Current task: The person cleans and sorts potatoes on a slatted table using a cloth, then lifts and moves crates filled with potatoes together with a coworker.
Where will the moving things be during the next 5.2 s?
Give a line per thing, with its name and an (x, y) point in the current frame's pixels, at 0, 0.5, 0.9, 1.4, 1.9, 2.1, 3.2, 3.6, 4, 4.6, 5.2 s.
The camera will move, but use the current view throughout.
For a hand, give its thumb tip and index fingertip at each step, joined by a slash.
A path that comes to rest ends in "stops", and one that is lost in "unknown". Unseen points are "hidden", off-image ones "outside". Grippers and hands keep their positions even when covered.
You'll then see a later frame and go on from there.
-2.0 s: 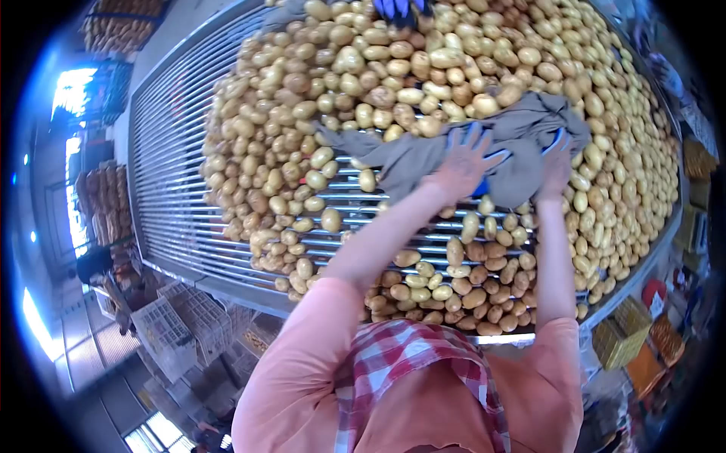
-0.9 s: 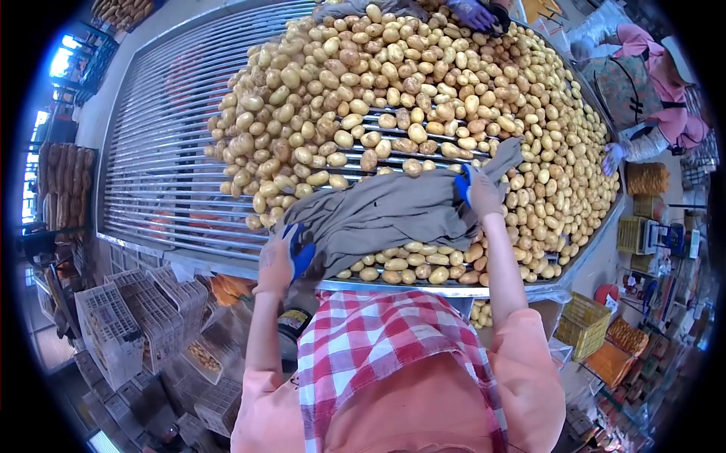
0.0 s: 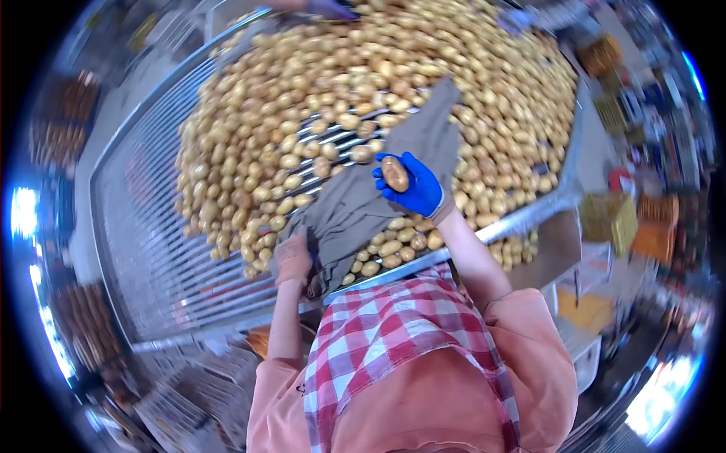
grey cloth: (363, 198) (385, 187) (380, 206) (341, 211) (218, 113) (227, 117) (298, 109) (298, 103) (343, 124) (345, 48) (404, 126)
oblong brown potato: (395, 173) (476, 356) hidden hidden hidden hidden hidden hidden hidden hidden hidden
left hand: (300, 244)/(301, 229) (280, 222)/(279, 216) (285, 241)/(283, 230) (292, 296)/(280, 289) (186, 153)/(165, 145) (210, 135)/(186, 128) (291, 124)/(292, 100) (301, 124)/(293, 104) (358, 180)/(363, 149) (344, 66)/(349, 49) (390, 174)/(413, 153)
right hand: (407, 159)/(383, 161) (484, 349)/(479, 344) (511, 271)/(515, 262) (368, 120)/(371, 116) (196, 86)/(196, 70) (199, 100)/(200, 90) (304, 79)/(304, 63) (327, 71)/(322, 60) (407, 154)/(398, 134) (367, 25)/(362, 13) (464, 165)/(472, 144)

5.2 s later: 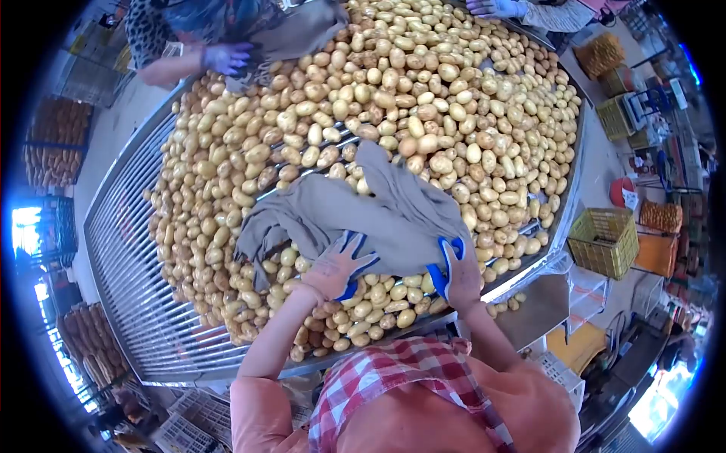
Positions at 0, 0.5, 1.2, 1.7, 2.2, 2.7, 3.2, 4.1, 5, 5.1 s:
grey cloth: (363, 217) (348, 163) (350, 290) (357, 287) (331, 318) (313, 314) (334, 299) (186, 321) (182, 257) (186, 249)
left hand: (349, 272)/(374, 248) (397, 157)/(383, 131) (355, 340)/(351, 321) (303, 278)/(300, 264) (286, 360)/(281, 360) (229, 364)/(223, 359) (277, 318)/(278, 304) (180, 374)/(182, 372) (181, 285)/(172, 281) (183, 281)/(184, 270)
right hand: (432, 261)/(442, 237) (425, 95)/(421, 82) (428, 278)/(420, 253) (412, 270)/(406, 248) (306, 285)/(298, 261) (357, 246)/(359, 221) (407, 224)/(398, 216) (144, 167)/(136, 162) (159, 245)/(151, 236) (161, 239)/(153, 229)

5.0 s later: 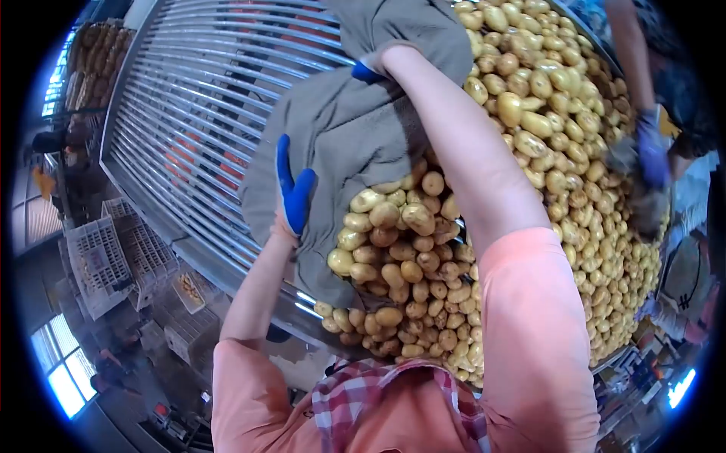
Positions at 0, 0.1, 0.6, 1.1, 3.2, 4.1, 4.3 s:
grey cloth: (346, 130) (378, 141) (515, 285) (526, 291) (560, 291) (533, 363) (516, 334)
left hand: (307, 169)/(287, 138) (329, 178)/(332, 153) (519, 328)/(520, 260) (511, 301)/(534, 253) (508, 296)/(518, 277) (429, 400)/(433, 389) (467, 367)/(483, 328)
right hand: (323, 72)/(318, 44) (355, 82)/(350, 48) (553, 291)/(557, 252) (554, 315)/(555, 297) (450, 436)/(455, 436) (542, 382)/(549, 373) (503, 380)/(522, 368)

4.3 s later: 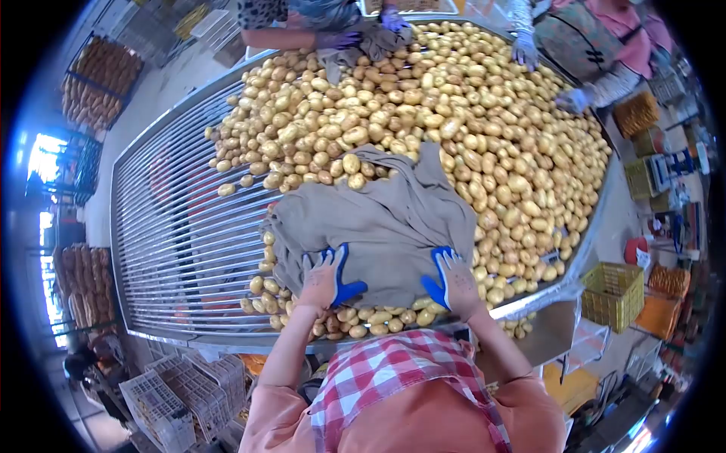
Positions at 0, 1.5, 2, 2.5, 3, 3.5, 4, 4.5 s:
grey cloth: (374, 232) (389, 193) (384, 140) (400, 186) (390, 186) (394, 191) (399, 197) (400, 204)
blemished round potato: hidden hidden hidden hidden (518, 135) (551, 226) (545, 411) hidden
left hand: (361, 285)/(340, 248) (368, 257)/(375, 222) (395, 181)/(394, 173) (397, 253)/(398, 229) (400, 242)/(398, 221) (398, 240)/(400, 219) (394, 239)/(392, 235) (385, 253)/(385, 243)
right hand: (429, 279)/(437, 256) (434, 238)/(449, 217) (433, 143)/(432, 142) (487, 181)/(476, 168) (520, 139)/(518, 128) (545, 241)/(550, 210) (547, 408)/(552, 407) (574, 414)/(579, 417)

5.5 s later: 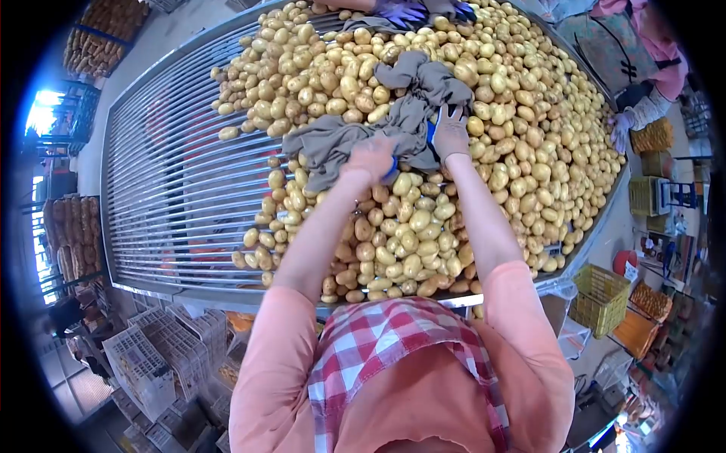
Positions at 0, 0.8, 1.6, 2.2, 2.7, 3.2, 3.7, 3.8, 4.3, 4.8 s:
grey cloth: (391, 125) (406, 217) (384, 89) (358, 192) (363, 176) (370, 179) stops
small yellow potato: hidden hidden hidden hidden hidden (493, 243) (502, 265) (501, 252) hidden hidden
left hand: (387, 150)/(398, 139) (388, 290)/(389, 270) (361, 116)/(370, 101) (311, 278)/(322, 258) (350, 220)/(353, 199) stops
right hand: (443, 125)/(446, 107) (459, 278)/(468, 261) (418, 91)/(420, 91) (379, 254)/(376, 239) (437, 197)/(433, 177) (502, 238)/(492, 231) (515, 248)/(499, 254) (513, 234)/(497, 236) (452, 206)/(460, 209) (510, 230)/(488, 220)

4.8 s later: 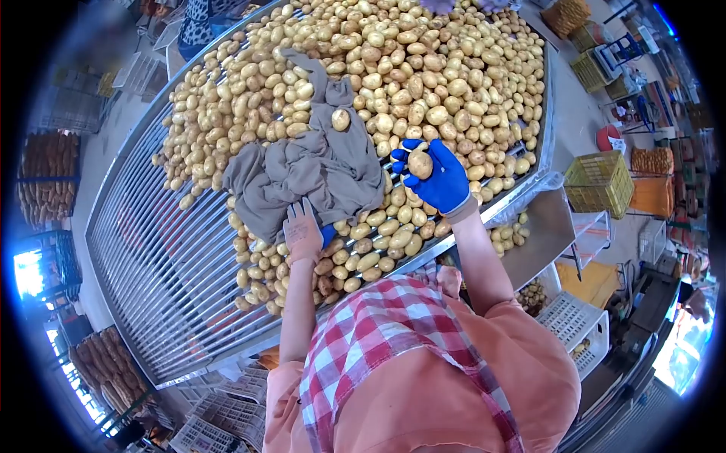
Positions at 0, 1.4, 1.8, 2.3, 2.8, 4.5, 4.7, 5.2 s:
grey cloth: (306, 172) (316, 165) (313, 166) (309, 167) (294, 194) (312, 203) (303, 219) (254, 266)
left hand: (309, 220)/(303, 199) (312, 220)/(303, 200) (322, 223)/(311, 201) (320, 220)/(312, 202) (294, 270)/(296, 257) (250, 221)/(241, 215) (232, 263)/(221, 253) (193, 328)/(183, 324)
right hand: (432, 141)/(407, 144) (549, 270)/(553, 272) (404, 32)/(411, 25) (306, 34)/(311, 26) (343, 173)/(346, 157) (552, 290)/(559, 286) (550, 266)/(559, 266) (300, 162)/(298, 150)

